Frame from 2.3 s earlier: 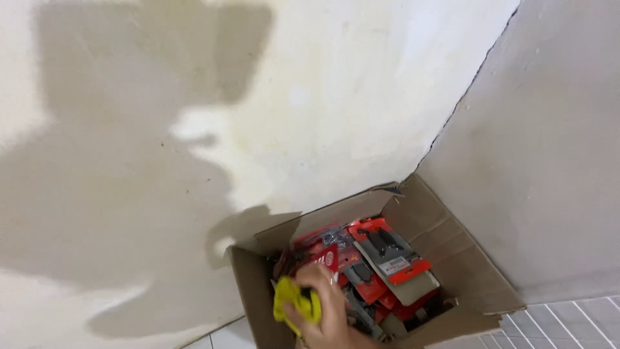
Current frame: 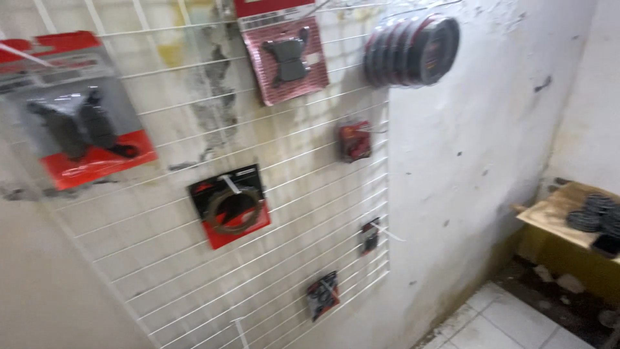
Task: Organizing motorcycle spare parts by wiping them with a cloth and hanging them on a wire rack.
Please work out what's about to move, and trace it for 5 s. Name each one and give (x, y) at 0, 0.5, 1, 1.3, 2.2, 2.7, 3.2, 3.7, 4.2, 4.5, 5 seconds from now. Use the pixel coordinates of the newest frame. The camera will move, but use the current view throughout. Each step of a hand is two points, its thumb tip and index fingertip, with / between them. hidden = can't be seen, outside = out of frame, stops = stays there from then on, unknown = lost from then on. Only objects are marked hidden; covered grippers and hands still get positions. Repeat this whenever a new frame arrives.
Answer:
red Federal Parts brake pad pack: hidden hidden (399, 180) (417, 71) (373, 44) (346, 64) (353, 37) hidden hidden hidden hidden

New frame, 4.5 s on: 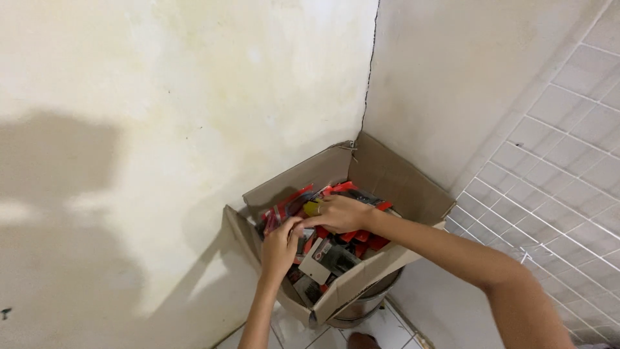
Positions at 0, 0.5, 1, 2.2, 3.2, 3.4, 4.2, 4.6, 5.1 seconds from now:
yellow cloth with black trim: (311, 208) (319, 209) (324, 194) (319, 221) (306, 203) (299, 202) (288, 214) (285, 233) (293, 209)
clear blister pack of pink rollers: hidden hidden (308, 183) (308, 183) (291, 228) stops
left hand: (295, 222)/(297, 220) (280, 214)/(287, 212) (264, 233)/(272, 230) (264, 233)/(273, 230) (272, 226)/(298, 223) (265, 229)/(284, 222) (269, 212)/(282, 205) (271, 220)/(280, 212) (276, 211)/(287, 203)
right hand: (321, 224)/(300, 221) (326, 220)/(315, 205) (328, 200)/(324, 189) (326, 227)/(321, 211) (301, 209)/(298, 196) (298, 208)/(290, 193) (288, 219)/(283, 205) (282, 232)/(279, 218) (290, 220)/(285, 209)

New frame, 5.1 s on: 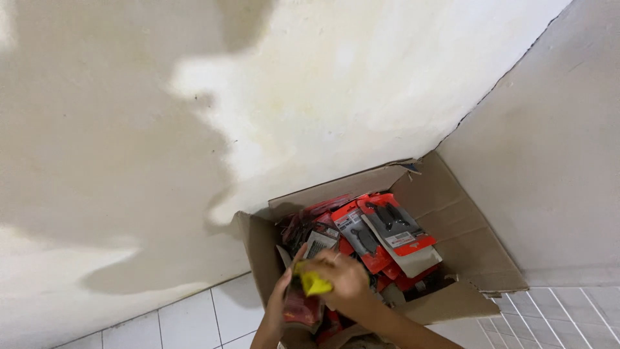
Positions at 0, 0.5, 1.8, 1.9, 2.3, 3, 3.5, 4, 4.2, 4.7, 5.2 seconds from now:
yellow cloth with black trim: (313, 281) (302, 286) (304, 287) (308, 286) (315, 271) (298, 326) (312, 326) (322, 303) (327, 276) (305, 329) (314, 280)
clear blister pack of pink rollers: (301, 302) (297, 305) (289, 279) (288, 281) (286, 281) (290, 283) (296, 287) (296, 289) (302, 295) (300, 290) (300, 304)
left hand: (287, 268)/(303, 246) (281, 276)/(294, 250) (280, 297)/(272, 265) (275, 296)/(268, 264) (268, 294)/(269, 264) (264, 273)/(276, 247) (272, 280)/(286, 250) (275, 278)/(288, 250) (275, 273)/(290, 250) (283, 275)/(298, 253) (285, 272)/(302, 252)
right hand: (305, 296)/(302, 279) (301, 289)/(296, 267) (300, 294)/(299, 274) (302, 298)/(300, 276) (308, 283)/(310, 267) (300, 333)/(289, 312) (312, 340)/(303, 313) (323, 306)/(318, 289) (325, 297)/(322, 280) (308, 329)/(297, 307) (309, 293)/(304, 273)

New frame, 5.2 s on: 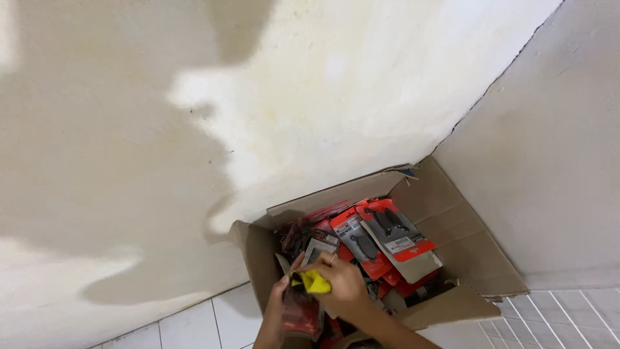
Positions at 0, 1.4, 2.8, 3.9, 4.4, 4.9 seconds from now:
yellow cloth with black trim: (313, 282) (322, 330) (292, 308) (309, 298) (331, 278) (327, 280)
clear blister pack of pink rollers: (301, 308) (302, 304) (295, 279) (290, 287) (297, 289) (296, 291)
left hand: (285, 276)/(303, 255) (296, 273)/(318, 268) (276, 270)/(294, 255) (269, 271)/(291, 256) stops
right hand: (308, 296)/(303, 276) (320, 342)/(306, 333) (289, 311)/(284, 292) (310, 302)/(310, 285) (319, 291)/(326, 278) (320, 291)/(325, 273)

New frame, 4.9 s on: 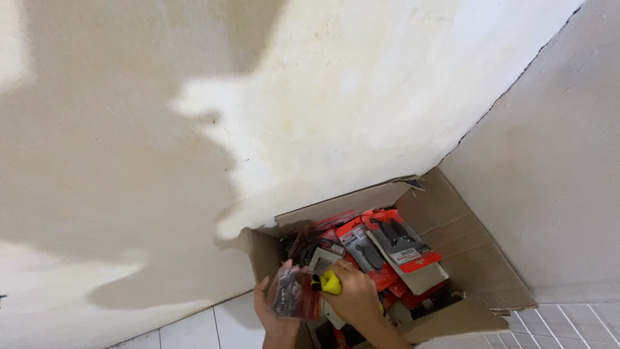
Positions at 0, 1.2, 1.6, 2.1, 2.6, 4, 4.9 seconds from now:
yellow cloth with black trim: (328, 283) (301, 308) (323, 317) (329, 285) (300, 317) (341, 310) (328, 324)
clear blister pack of pink rollers: (297, 294) (300, 286) (298, 297) (299, 296) (298, 290) (309, 278) (289, 293)
left hand: (268, 276)/(294, 261) (280, 275)/(302, 266) (278, 274)/(300, 267) (272, 275)/(295, 264) (277, 273)/(299, 262) (265, 277)/(288, 255) (262, 273)/(281, 246)
right hand: (321, 294)/(327, 276) (296, 315)/(292, 297) (326, 330)/(320, 314) (324, 299)/(324, 281) (297, 317)/(297, 303) (329, 310)/(333, 292) (320, 326)/(317, 307)

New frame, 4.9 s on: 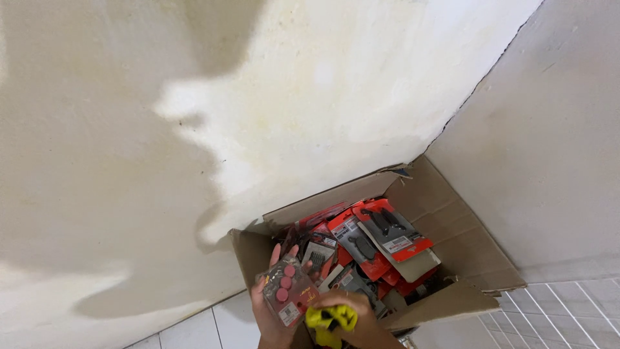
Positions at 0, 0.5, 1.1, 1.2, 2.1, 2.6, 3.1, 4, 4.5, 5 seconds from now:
yellow cloth with black trim: (329, 321) (337, 279) (312, 283) (308, 290) (318, 282) (302, 317) (329, 293) (324, 321) (336, 291) (328, 291)
clear blister pack of pink rollers: (289, 292) (298, 293) (299, 301) (298, 303) (307, 305) (301, 290) (294, 296) (292, 293) stops
left hand: (260, 274)/(279, 246) (274, 276)/(293, 248) (269, 269)/(304, 253) (274, 268)/(305, 253) (288, 268)/(313, 261) (284, 268)/(313, 263) (267, 273)/(283, 267) (261, 275)/(277, 269) (260, 273)/(281, 265) (253, 273)/(274, 263)
right hand: (321, 323)/(317, 305) (330, 289)/(324, 266) (309, 291)/(300, 274) (308, 295)/(297, 276) (320, 287)/(302, 269) (299, 325)/(293, 301) (319, 301)/(322, 280) (324, 330)/(311, 302) (346, 267)/(365, 234) (323, 297)/(349, 252)

